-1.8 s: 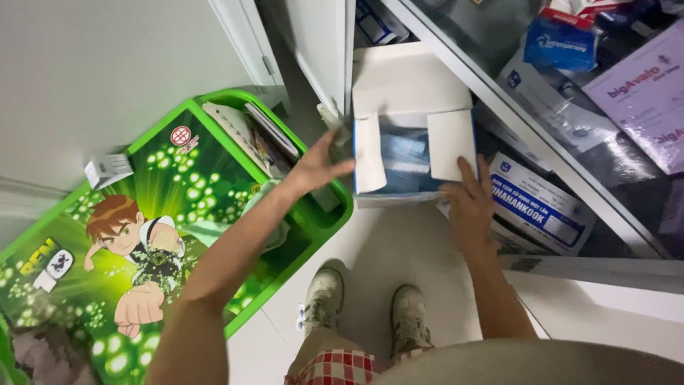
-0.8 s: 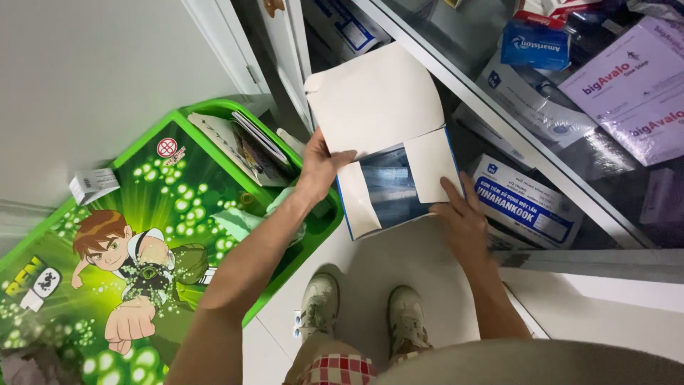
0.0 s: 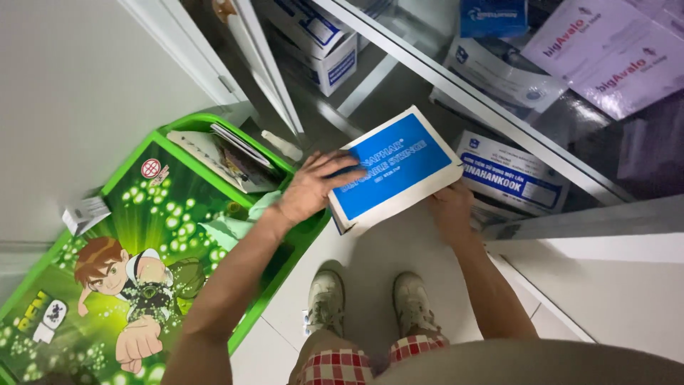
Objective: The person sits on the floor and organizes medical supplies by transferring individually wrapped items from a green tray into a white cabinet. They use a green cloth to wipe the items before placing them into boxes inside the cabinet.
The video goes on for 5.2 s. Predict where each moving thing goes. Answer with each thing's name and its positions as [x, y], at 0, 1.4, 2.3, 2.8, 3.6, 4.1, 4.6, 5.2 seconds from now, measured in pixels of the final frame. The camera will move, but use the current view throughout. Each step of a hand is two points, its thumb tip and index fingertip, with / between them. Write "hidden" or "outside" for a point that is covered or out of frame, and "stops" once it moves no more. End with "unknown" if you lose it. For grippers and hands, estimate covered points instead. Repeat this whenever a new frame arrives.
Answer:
blue and white syringe box: [393, 169] [384, 160] [382, 158] [376, 159] [390, 105] [402, 123] [440, 123] [438, 124]
left hand: [340, 194]/[364, 173] [372, 217]/[396, 176] [386, 206]/[398, 169] [391, 220]/[400, 180] [365, 151]/[338, 135] [368, 138]/[332, 116] [426, 161]/[383, 133] [364, 140]/[356, 111]
right hand: [429, 191]/[425, 180] [413, 192]/[453, 174] [416, 193]/[437, 155] [419, 189]/[431, 163] [441, 111]/[447, 97] [414, 155]/[461, 126] [464, 151]/[481, 121] [454, 153]/[463, 126]

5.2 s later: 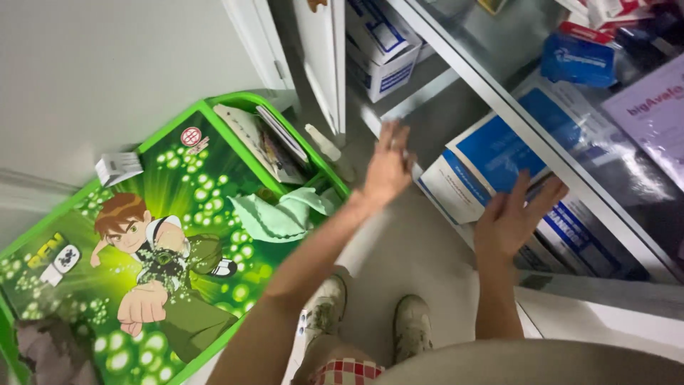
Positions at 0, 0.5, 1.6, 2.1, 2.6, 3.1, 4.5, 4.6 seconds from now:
blue and white syringe box: [494, 163] [475, 156] stops
white Vinahankook syringe box: [379, 45] [379, 45] [355, 36] [368, 42] [369, 72] [346, 140] [210, 235] [209, 230]
light green cloth: [278, 214] [278, 214] [278, 214] [278, 214] [278, 214] [265, 205] [251, 331] [258, 335]
white cabinet door with wooden knob: [323, 56] [297, 53] [301, 67] stops
left hand: [410, 161]/[408, 131] [323, 132]/[318, 126] [331, 139]/[331, 134] [331, 144]/[334, 132] [329, 130]/[321, 103] [249, 222]/[237, 191] outside/[209, 382] outside/[205, 383]
right hand: [502, 195]/[520, 170] [339, 211]/[346, 185] [381, 51]/[402, 54] [380, 71]/[373, 70] [384, 127]/[391, 112] [383, 199]/[374, 180] [272, 258]/[291, 210] [276, 248]/[296, 211]

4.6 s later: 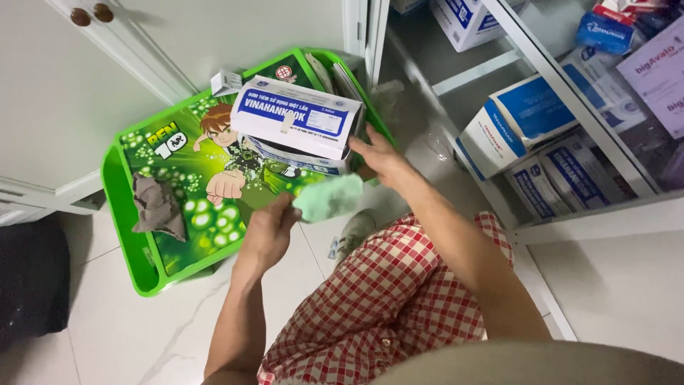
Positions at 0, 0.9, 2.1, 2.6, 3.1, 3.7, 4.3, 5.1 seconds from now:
white Vinahankook syringe box: [297, 125] [300, 110] [300, 110] [300, 110] [297, 123] [300, 111] [289, 114] [288, 115]
light green cloth: [329, 198] [432, 132] [444, 154] [408, 122] [345, 98] [363, 120] [340, 132] [330, 140]
bunch of wrapped syringes: hidden hidden hidden hidden hidden [289, 104] [277, 102] [213, 63]
left hand: [299, 211]/[300, 203] [510, 273]/[511, 260] [486, 270]/[523, 259] [342, 164]/[368, 121] [280, 120]/[288, 85] [276, 131]/[248, 98] [290, 111]/[242, 79] [227, 74]/[166, 7]
right hand: [350, 140]/[365, 123] [422, 123]/[432, 106] [440, 153]/[436, 144] [394, 128]/[411, 111] [341, 107]/[333, 86] [349, 94]/[371, 75] [320, 113]/[334, 113] [309, 122]/[323, 128]

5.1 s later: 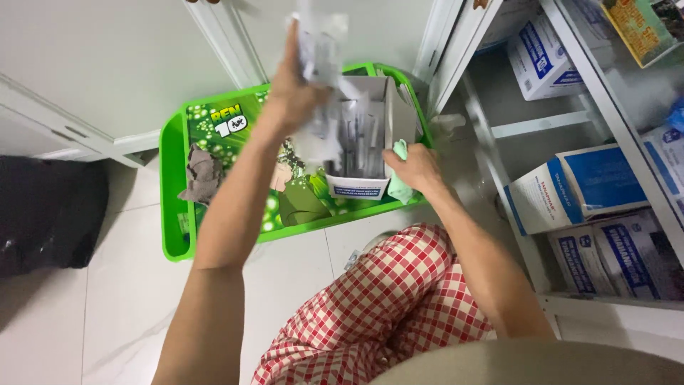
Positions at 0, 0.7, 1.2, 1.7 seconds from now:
bunch of wrapped syringes: [318, 80] [301, 169] [289, 155] [289, 155]
bunch of wrapped syringes: [361, 137] [361, 137] [361, 128] [336, 99]
left hand: [326, 91]/[291, 16] [313, 138]/[291, 112] [386, 151]/[353, 107] [344, 108]/[321, 44]

